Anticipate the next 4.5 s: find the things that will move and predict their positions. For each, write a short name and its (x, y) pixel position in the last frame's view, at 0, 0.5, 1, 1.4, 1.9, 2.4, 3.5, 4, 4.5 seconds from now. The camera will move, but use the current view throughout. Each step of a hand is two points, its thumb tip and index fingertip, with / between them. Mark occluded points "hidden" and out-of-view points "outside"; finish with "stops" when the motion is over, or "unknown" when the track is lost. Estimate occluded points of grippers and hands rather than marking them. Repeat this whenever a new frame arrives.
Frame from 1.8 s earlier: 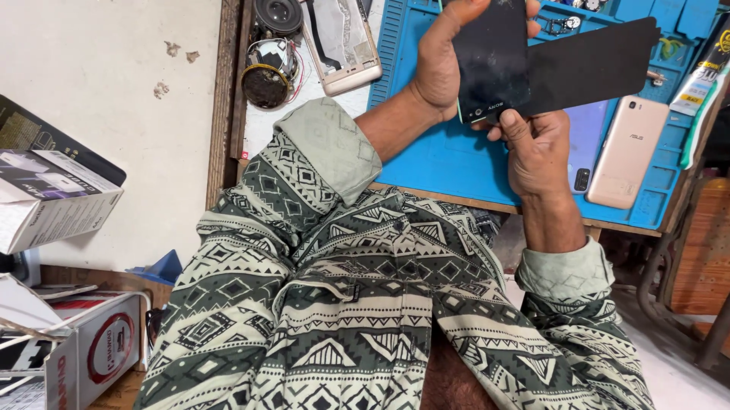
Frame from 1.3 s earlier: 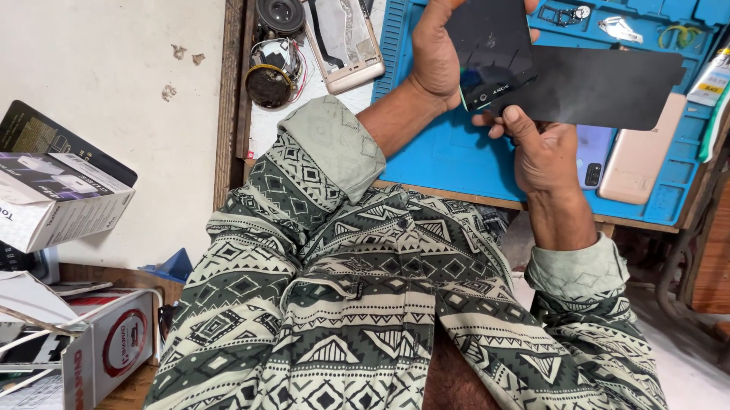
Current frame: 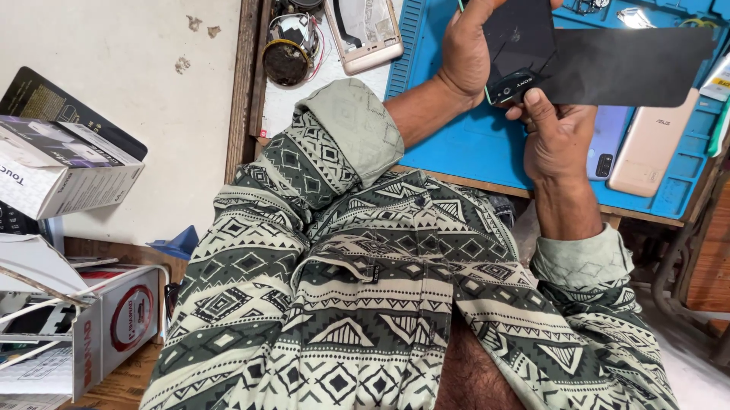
cracked Sony phone with green frame: (519, 31) (524, 31) (516, 25) outside (520, 9) (524, 25) (521, 3) outside outside
thin black plastic card: (622, 67) (625, 59) (610, 54) (599, 74) (589, 84) (585, 92) (581, 91) (597, 85) (608, 78)
left hand: outside outside/(554, 1) outside outside outside outside/(568, 7) outside outside outside
right hand: (530, 89)/(530, 79) (530, 87)/(521, 95) (536, 85)/(523, 88) (552, 75)/(553, 53) (536, 93)/(548, 68) (531, 109)/(542, 82) (528, 108)/(534, 94) (543, 90)/(557, 67) (545, 89)/(535, 83)

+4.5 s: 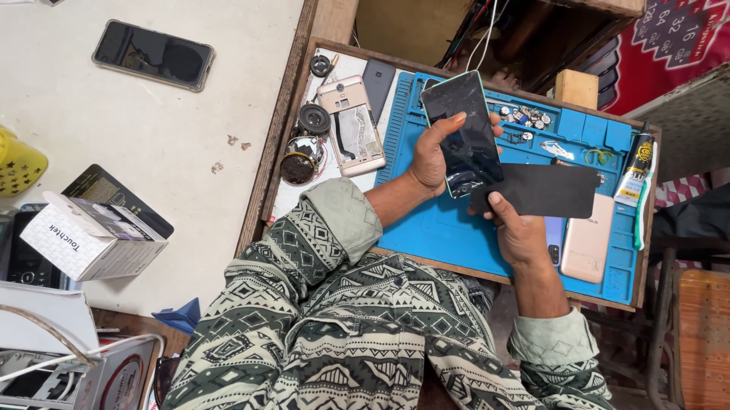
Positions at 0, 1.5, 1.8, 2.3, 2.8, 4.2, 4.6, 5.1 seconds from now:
cracked Sony phone with green frame: (463, 134) (490, 133) (500, 128) (498, 135) (498, 140) (489, 143) (505, 140) (525, 132)
thin black plastic card: (538, 190) (583, 195) (578, 209) (552, 238) (552, 250) (508, 245) (550, 215) (606, 175)
left hand: (460, 116)/(493, 118) (490, 123)/(466, 105) (513, 164)/(477, 114) (513, 177)/(480, 109) (507, 182)/(482, 103) (490, 187)/(487, 102) (509, 167)/(474, 106) (498, 148)/(492, 119)
right hand: (493, 196)/(487, 192) (520, 188)/(539, 169) (517, 190)/(533, 179) (517, 191)/(528, 196) (519, 192)/(531, 197) (509, 202)/(531, 199) (542, 193)/(548, 187) (570, 187)/(575, 175)

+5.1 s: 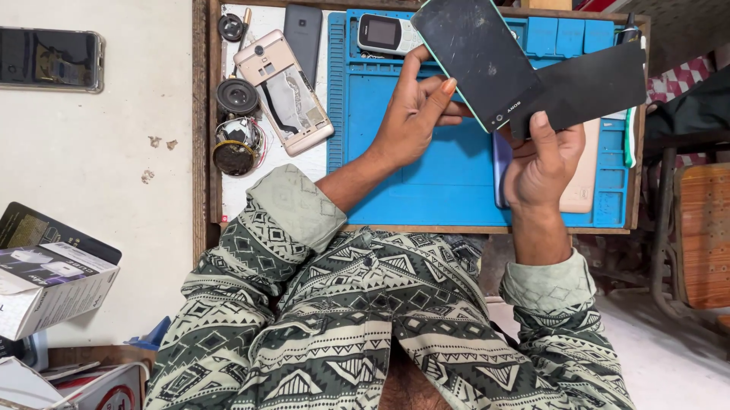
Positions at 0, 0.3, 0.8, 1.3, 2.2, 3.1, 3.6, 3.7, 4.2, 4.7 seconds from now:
cracked Sony phone with green frame: (477, 57) (469, 62) (416, 83) (420, 88) (415, 79) (415, 93) (403, 82) (402, 81) (404, 88) (411, 86)
thin black plastic card: (576, 91) (576, 93) (531, 99) (517, 110) (499, 79) (482, 87) (466, 69) (464, 68) (469, 71) (485, 68)
left hand: (449, 84)/(440, 48) (448, 85)/(444, 46) (407, 63)/(456, 57) (390, 50)/(456, 69) (357, 29)/(434, 34) (360, 36)/(436, 52) (338, 40)/(408, 32) (335, 40)/(405, 32) (379, 57)/(420, 52) (391, 53)/(437, 60)
right hand: (536, 115)/(542, 97) (527, 115)/(525, 90) (484, 131)/(473, 119) (464, 144)/(464, 145) (476, 124)/(464, 129) (456, 135)/(448, 141) (461, 137)/(442, 145) (458, 137)/(443, 151) (455, 136)/(450, 151) (453, 142)/(451, 162)

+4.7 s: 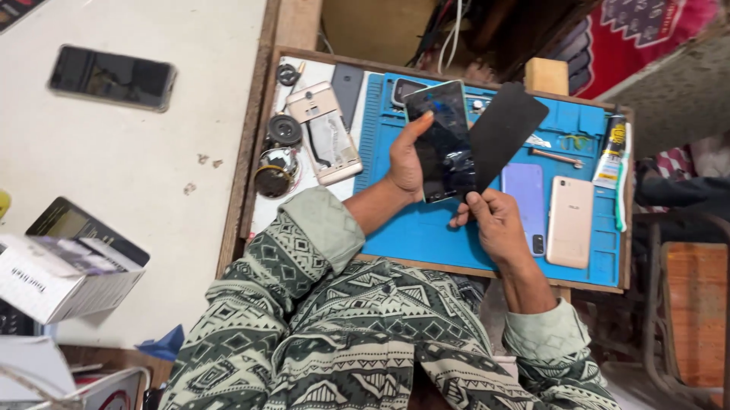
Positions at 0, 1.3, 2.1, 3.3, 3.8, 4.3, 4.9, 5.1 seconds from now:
thin black plastic card: (502, 134) (504, 134) (510, 141) (535, 161) (524, 165) (511, 154) stops
left hand: (428, 113)/(465, 123) (420, 115)/(446, 114) (426, 122)/(452, 121) (414, 104)/(472, 120) (421, 94)/(471, 121) (424, 94)/(451, 86) (415, 85)/(467, 107) (406, 77)/(467, 108)
right hand: (469, 194)/(466, 212) (468, 198)/(469, 208) (466, 196)/(465, 204) (498, 181)/(483, 188) (494, 188)/(484, 197) (493, 183)/(480, 195) (477, 188)/(461, 193) (477, 190)/(463, 197)

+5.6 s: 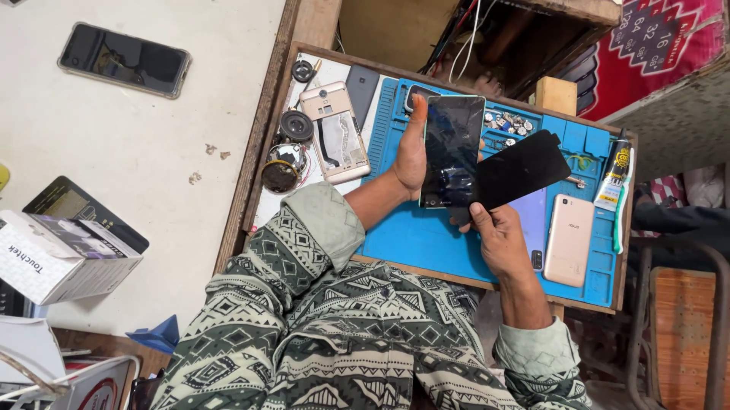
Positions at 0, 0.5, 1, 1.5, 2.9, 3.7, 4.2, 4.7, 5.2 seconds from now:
cracked Sony phone with green frame: (453, 151) (453, 147) (453, 149) (450, 155) (442, 150) (438, 156) (440, 158) (448, 157) (445, 146)
thin black plastic card: (517, 171) (512, 165) (510, 167) (509, 171) (492, 167) (486, 178) (491, 175) (501, 167) (500, 150)
left hand: (412, 96)/(475, 123) (413, 94)/(476, 112) (422, 98)/(473, 120) (423, 105)/(471, 130) (421, 113)/(454, 118) (427, 122)/(460, 131) (429, 122)/(451, 130) (439, 120)/(469, 138) (432, 110)/(466, 124)
right hand: (471, 205)/(458, 216) (488, 201)/(469, 198) (482, 202)/(480, 200) (475, 206)/(475, 202) (474, 203)/(469, 208) (461, 213)/(462, 219) (464, 211)/(467, 222) (470, 210)/(470, 218) (472, 206)/(469, 211)

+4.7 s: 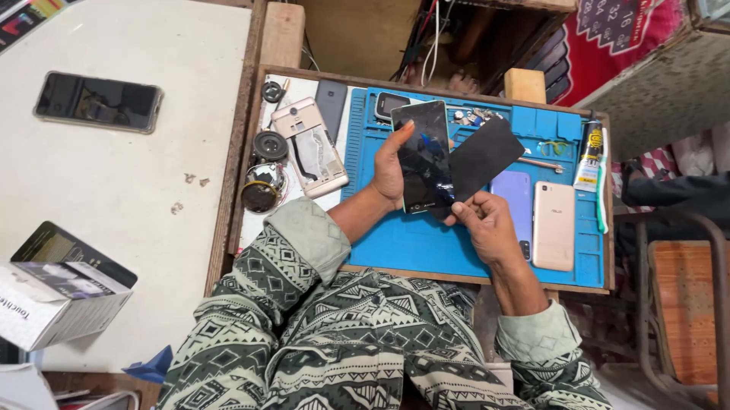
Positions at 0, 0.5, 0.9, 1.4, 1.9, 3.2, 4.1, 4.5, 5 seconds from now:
cracked Sony phone with green frame: (424, 156) (419, 145) (421, 149) (422, 152) (427, 160) (431, 167) (435, 164) (429, 163) (435, 171)
thin black plastic card: (480, 159) (476, 143) (478, 146) (481, 148) (486, 150) (492, 160) (501, 183) (498, 186) (503, 195)
left hand: (410, 121)/(442, 134) (401, 112)/(438, 122) (402, 120)/(435, 124) (404, 124)/(439, 130) (405, 133)/(439, 134) (405, 142)/(445, 145) (400, 120)/(456, 146) (401, 116)/(453, 149) (410, 123)/(457, 158)
right hand: (455, 205)/(456, 213) (456, 201)/(454, 206) (452, 205)/(452, 210) (454, 206)/(455, 213) (456, 208)/(459, 217) (452, 208)/(456, 216) (477, 194)/(467, 200) (476, 195)/(464, 207) (478, 205)/(470, 213)

